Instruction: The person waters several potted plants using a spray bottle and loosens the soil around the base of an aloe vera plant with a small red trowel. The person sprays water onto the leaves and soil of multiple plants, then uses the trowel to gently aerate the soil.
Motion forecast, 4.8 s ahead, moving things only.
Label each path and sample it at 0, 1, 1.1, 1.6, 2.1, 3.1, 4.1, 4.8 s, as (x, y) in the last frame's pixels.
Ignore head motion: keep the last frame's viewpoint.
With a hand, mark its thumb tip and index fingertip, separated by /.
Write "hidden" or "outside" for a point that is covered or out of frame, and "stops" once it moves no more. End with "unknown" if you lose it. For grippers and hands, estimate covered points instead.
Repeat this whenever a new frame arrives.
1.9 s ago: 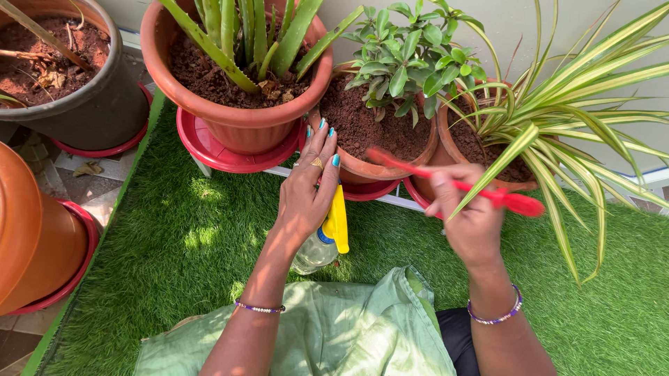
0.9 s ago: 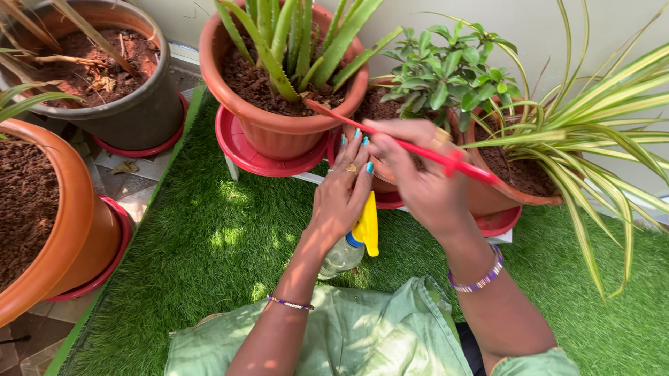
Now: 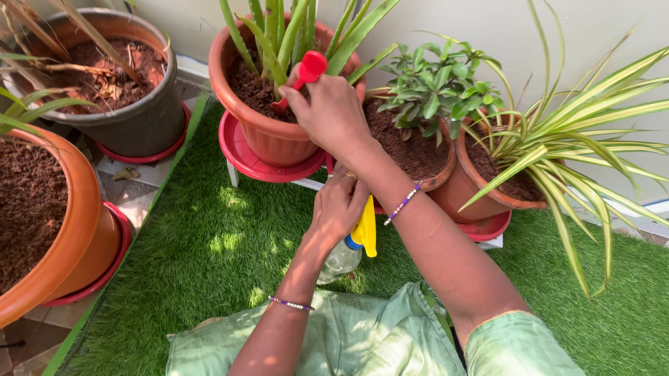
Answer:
small red trowel: (298, 84) (339, 117) stops
clear spray bottle with yellow and blue head: (347, 249) (349, 259) (349, 260) (371, 266) (376, 280) (461, 284) (451, 280) (461, 271)
left hand: (365, 180)/(364, 172) (367, 188)/(364, 161) (366, 195)/(355, 167) (395, 248)/(380, 219) (397, 259)/(392, 244) (506, 254)/(485, 225) (463, 184)/(439, 147) (479, 56)/(436, 78)
right hand: (283, 88)/(294, 86) (337, 267)/(342, 230) (337, 271)/(340, 233) (339, 287)/(340, 250) (345, 297)/(361, 228) (419, 266)/(424, 210) (412, 271)/(427, 231) (424, 255)/(431, 247)

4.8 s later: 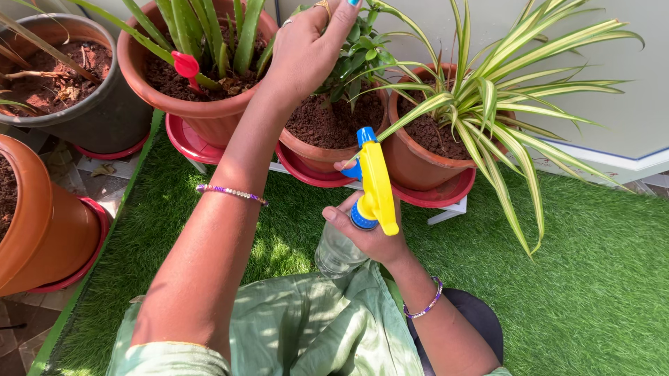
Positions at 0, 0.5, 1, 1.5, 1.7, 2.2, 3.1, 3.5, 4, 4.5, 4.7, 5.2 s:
clear spray bottle with yellow and blue head: (356, 223) (365, 222) (369, 214) (371, 214) (374, 218) (376, 217) (352, 224) (350, 225) (349, 225) (350, 225) (352, 227) (372, 215)
left hand: (350, 6)/(331, 37) (367, 44)/(360, 34) (356, 33)/(356, 36) (362, 32)/(353, 33) (367, 30)/(343, 42) (358, 16)/(367, 53) (343, 6)/(363, 43) (331, 2)/(359, 38) (330, 6)/(361, 38) (326, 3)/(359, 33) (324, 2)/(359, 36) (331, 1)/(360, 33)
right hand: (329, 213)/(339, 205) (338, 206)/(350, 179) (340, 198)/(352, 179) (344, 200)/(357, 201) (349, 199)/(363, 179) (349, 197)/(365, 173) (324, 211)/(335, 199) (323, 214)/(338, 178) (322, 215)/(336, 180) (322, 216)/(336, 180) (323, 216)/(337, 185) (346, 199)/(359, 197)

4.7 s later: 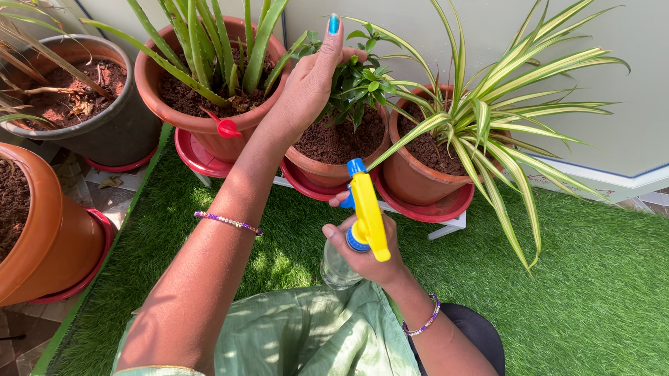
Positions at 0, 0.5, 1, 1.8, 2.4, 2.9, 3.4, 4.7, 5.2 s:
clear spray bottle with yellow and blue head: (355, 241) (375, 231) (384, 226) (393, 223) (387, 224) (386, 224) (386, 224) (371, 229) (373, 233)
left hand: (332, 31)/(364, 60) (339, 30)/(365, 57) outside outside/(402, 46) outside/(402, 44) outside/(402, 52) outside/(401, 55) outside/(392, 29) (297, 6)/(312, 3)
right hand: (327, 230)/(341, 201) (350, 214)/(362, 213) (358, 212)/(373, 212) (368, 208)/(379, 212) (361, 206)/(380, 178) (362, 206)/(379, 186) (362, 204)/(383, 177) (343, 213)/(361, 184) (347, 218)/(363, 186)

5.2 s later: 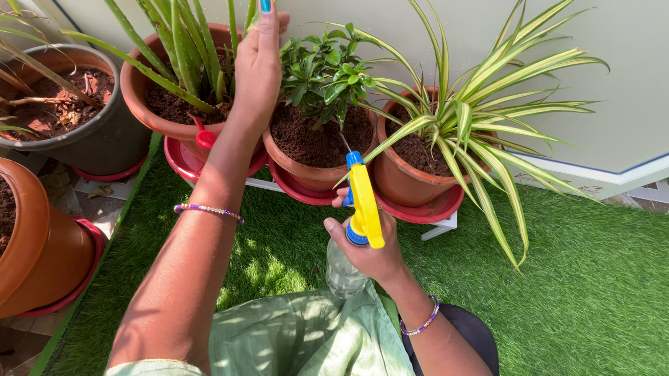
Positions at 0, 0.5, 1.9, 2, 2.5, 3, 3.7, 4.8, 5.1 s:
clear spray bottle with yellow and blue head: (354, 238) (353, 239) (352, 237) (355, 232) (352, 237) (342, 253) (326, 264) (318, 261) (319, 263)
left hand: (268, 17)/(285, 13) (254, 42)/(294, 47) (286, 69)/(301, 57) (293, 74)/(300, 55) (288, 163)/(277, 134) (334, 284)/(332, 245) (320, 274)/(333, 246) (312, 271)/(322, 251) (312, 270)/(322, 252)
right hand: (328, 224)/(343, 192) (327, 224)/(345, 191) (327, 224)/(343, 192) (330, 217)/(346, 188) (325, 220)/(343, 189) (316, 235)/(329, 195) (299, 255)/(312, 199) (298, 246)/(310, 209) (298, 248)/(308, 212)

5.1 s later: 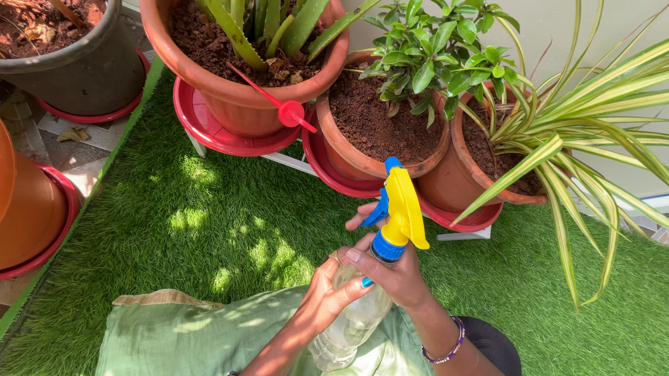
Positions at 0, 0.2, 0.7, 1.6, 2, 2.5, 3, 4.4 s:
clear spray bottle with yellow and blue head: (372, 274) (371, 273) (369, 274) (372, 282) (373, 283) (371, 283) (371, 285) (372, 290)
left hand: (367, 283)/(366, 256) (367, 284)/(364, 257) (366, 285)/(363, 260) (365, 295)/(364, 270) (364, 296)/(367, 266) (363, 297)/(366, 266) (361, 299)/(364, 271) (361, 304)/(368, 266)
right hand: (353, 255)/(365, 212) (353, 255)/(365, 213) (352, 258)/(363, 217) (353, 265)/(370, 224) (353, 267)/(364, 237) (351, 265)/(352, 262) (352, 266)/(355, 268) (355, 273)/(383, 233)

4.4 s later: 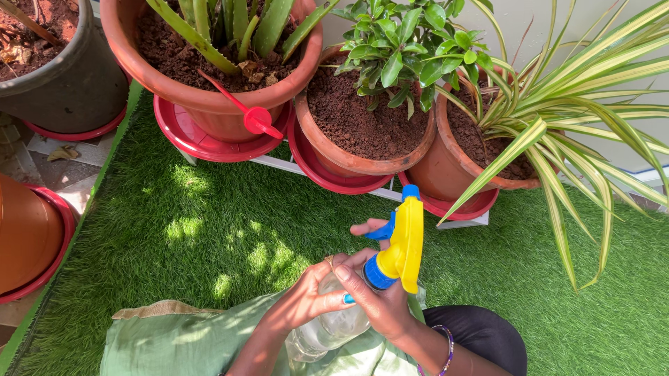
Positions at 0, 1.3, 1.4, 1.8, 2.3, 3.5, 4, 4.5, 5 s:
clear spray bottle with yellow and blue head: (362, 286) (365, 290) (365, 290) (363, 291) (364, 294) (369, 286) (399, 269) (405, 276) (424, 282)
left hand: (351, 302)/(358, 262) (352, 305)/(358, 272) (351, 305)/(358, 272) (350, 304)/(361, 274) (351, 307)/(364, 275) (360, 301)/(362, 252) (383, 278)/(364, 225) (409, 305)/(390, 246) (428, 301)/(386, 234)
right hand: (342, 271)/(368, 228) (345, 275)/(361, 256) (346, 276)/(371, 242) (345, 278)/(368, 243) (345, 281)/(366, 251) (349, 270)/(382, 212) (387, 245)/(397, 204) (402, 239)/(396, 204) (417, 250)/(406, 205)

